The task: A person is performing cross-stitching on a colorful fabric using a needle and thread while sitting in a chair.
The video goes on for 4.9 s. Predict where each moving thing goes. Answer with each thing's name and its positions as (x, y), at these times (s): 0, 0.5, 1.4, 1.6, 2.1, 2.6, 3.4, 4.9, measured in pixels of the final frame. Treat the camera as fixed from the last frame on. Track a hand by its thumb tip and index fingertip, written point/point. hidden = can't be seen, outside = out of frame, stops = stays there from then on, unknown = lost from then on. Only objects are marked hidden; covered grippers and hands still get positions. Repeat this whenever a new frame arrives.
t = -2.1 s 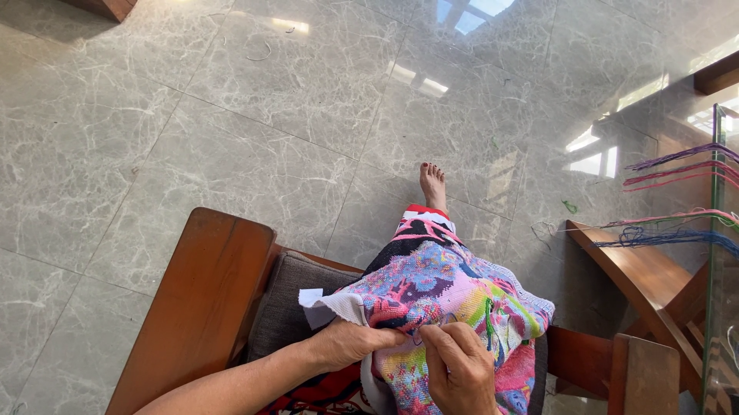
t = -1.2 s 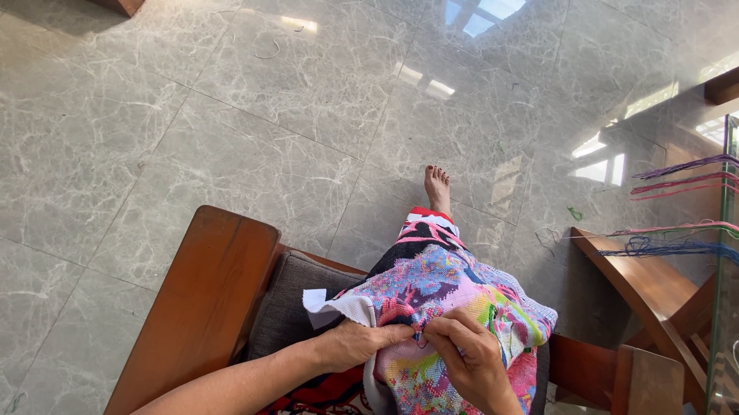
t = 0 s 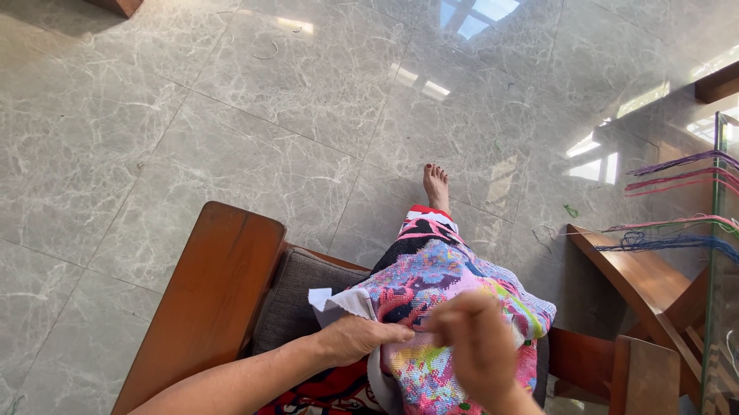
colorful cross-stitch fabric: (441, 300) (447, 313) (452, 303) (454, 303) (453, 303) (454, 300) (455, 300) (452, 313)
needle with dark blue thread: (424, 330) (423, 326) (422, 321) (423, 321) (421, 319) (422, 321) (430, 322) (503, 374)
left hand: (416, 333)/(427, 325) (418, 331)/(429, 308) (420, 316)/(432, 296) (422, 319)/(428, 295) (421, 317)/(427, 300) (415, 318)/(419, 319) (426, 322)/(435, 306) (416, 337)/(424, 322)

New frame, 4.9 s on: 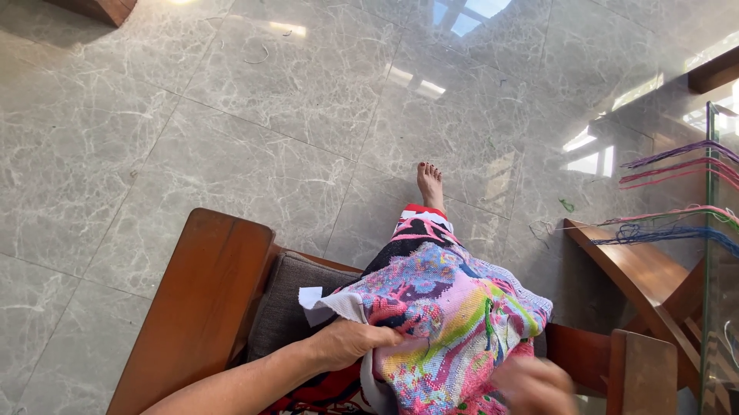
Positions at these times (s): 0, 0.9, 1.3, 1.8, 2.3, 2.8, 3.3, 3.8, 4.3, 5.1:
colorful cross-stitch fabric: (442, 311) (444, 309) (449, 315) (463, 332) (464, 335) (460, 332) (456, 331) (454, 328) (449, 303) (439, 297)
needle with dark blue thread: (494, 371) (415, 331) (417, 333) (436, 365) (439, 375) (436, 371) (430, 369) (433, 361) (414, 311) (630, 213)
left hand: (407, 337)/(415, 321) (412, 332)/(421, 321) (418, 327)/(419, 315) (427, 352)/(433, 354) (433, 361)/(435, 364) (430, 358)/(434, 359) (428, 363)/(421, 362) (424, 364)/(426, 365) (413, 334)/(423, 323) (412, 323)/(421, 298)
right hand: (466, 383)/(472, 359) (421, 335)/(421, 324) (425, 336)/(421, 327) (440, 367)/(438, 366) (440, 381)/(444, 376) (437, 374)/(440, 369) (431, 376)/(435, 370) (431, 368)/(444, 346) (419, 316)/(413, 295) (671, 217)/(664, 222)

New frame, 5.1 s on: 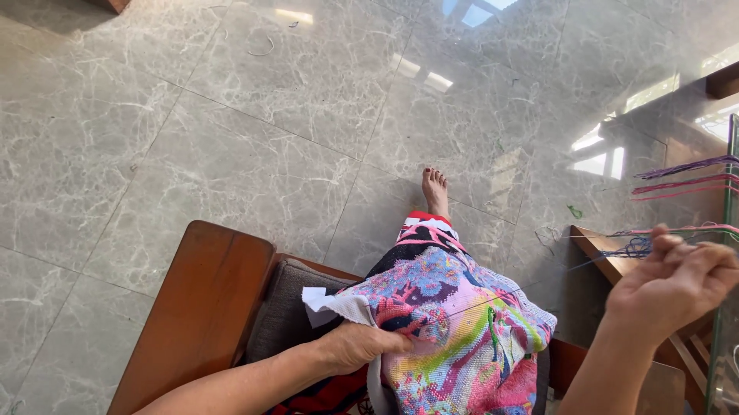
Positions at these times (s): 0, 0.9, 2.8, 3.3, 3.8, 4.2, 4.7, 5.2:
colorful cross-stitch fabric: (446, 318) (454, 316) (452, 323) (444, 332) (450, 338) (450, 328) stops
needle with dark blue thread: (654, 240) (422, 334) (415, 338) (421, 340) (426, 342) (430, 343) (424, 342) (424, 344)
left hand: (417, 344)/(427, 317) (423, 331)/(425, 317) (425, 344)/(434, 325) (418, 341)/(428, 307) (420, 350)/(430, 322) (418, 347)/(431, 331) (420, 346)/(430, 328) (421, 344)/(427, 326)
right hand: (698, 248)/(691, 253) (438, 338)/(430, 326) (424, 345)/(420, 335) unknown

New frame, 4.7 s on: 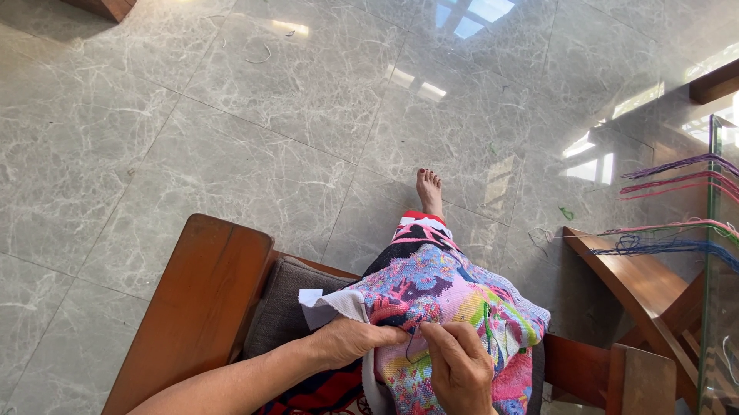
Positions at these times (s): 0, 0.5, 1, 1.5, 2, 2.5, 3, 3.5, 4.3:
needle with dark blue thread: (418, 329) (418, 330) (416, 331) (417, 334) (409, 330) (482, 288) (511, 303) (414, 330) (413, 331)
right hand: (428, 334)/(425, 323) (427, 332)/(424, 324) (427, 330)/(423, 328) (423, 333)/(425, 329) (420, 332)/(419, 323) (543, 293)/(539, 297) (558, 342)/(530, 313) (423, 335)/(419, 323) (423, 332)/(421, 329)

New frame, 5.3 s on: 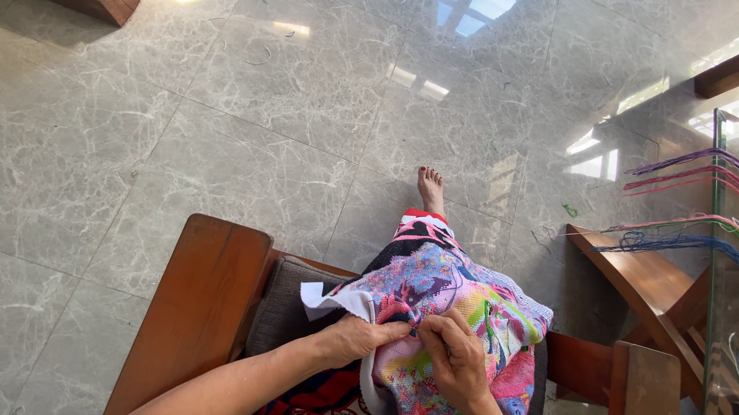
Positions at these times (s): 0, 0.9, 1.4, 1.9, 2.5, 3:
colorful cross-stitch fabric: (443, 308) (437, 319) (440, 324) (442, 326) (436, 316) (439, 318)
needle with dark blue thread: (415, 331) (402, 346) (444, 373) (488, 401) (412, 335) (410, 331)
left hand: (417, 325)/(425, 323) (418, 342)/(419, 334) (418, 332)/(429, 305) (417, 342)/(429, 315) (413, 335)/(419, 321) (411, 332)/(417, 330)
right hand: (422, 329)/(420, 330) (414, 363)/(409, 353) unknown

